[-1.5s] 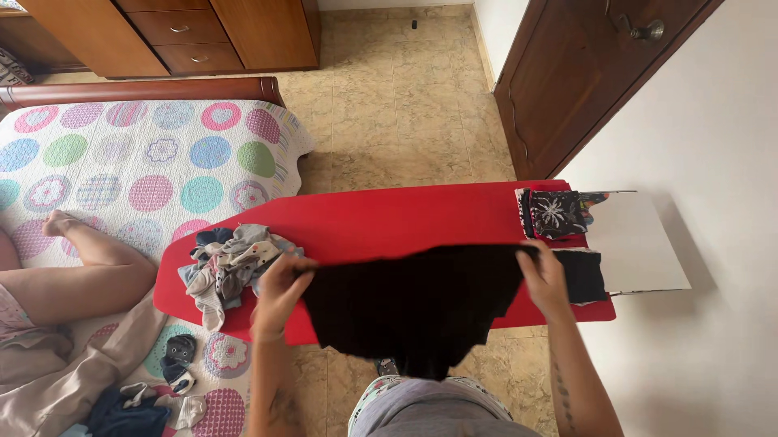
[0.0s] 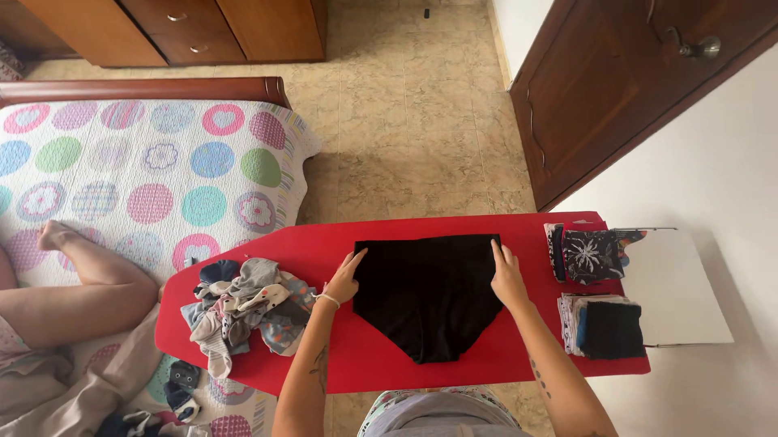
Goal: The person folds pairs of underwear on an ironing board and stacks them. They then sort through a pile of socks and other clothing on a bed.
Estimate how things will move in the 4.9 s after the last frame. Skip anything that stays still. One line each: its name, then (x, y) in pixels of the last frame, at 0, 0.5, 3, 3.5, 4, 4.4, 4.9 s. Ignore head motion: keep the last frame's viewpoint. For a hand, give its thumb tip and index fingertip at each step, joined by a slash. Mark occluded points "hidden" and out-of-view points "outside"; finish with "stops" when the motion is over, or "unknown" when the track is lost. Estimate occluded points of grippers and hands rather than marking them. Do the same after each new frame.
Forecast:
left hand: (352, 281)/(370, 248) (427, 272)/(427, 255) (428, 354)/(439, 345) (434, 348)/(437, 346) (430, 295)/(431, 286) (428, 279)/(426, 271) (408, 262)/(410, 245)
right hand: (500, 272)/(492, 239) (439, 268)/(433, 249) unknown

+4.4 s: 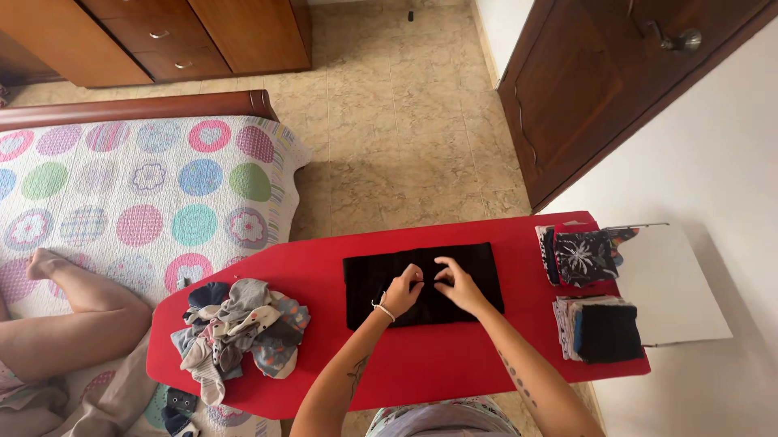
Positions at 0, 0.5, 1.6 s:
left hand: (423, 285)/(420, 277) (403, 269)/(404, 251) (367, 290)/(366, 268)
right hand: (434, 286)/(434, 261) (426, 254)/(424, 241) (481, 278)/(499, 255)

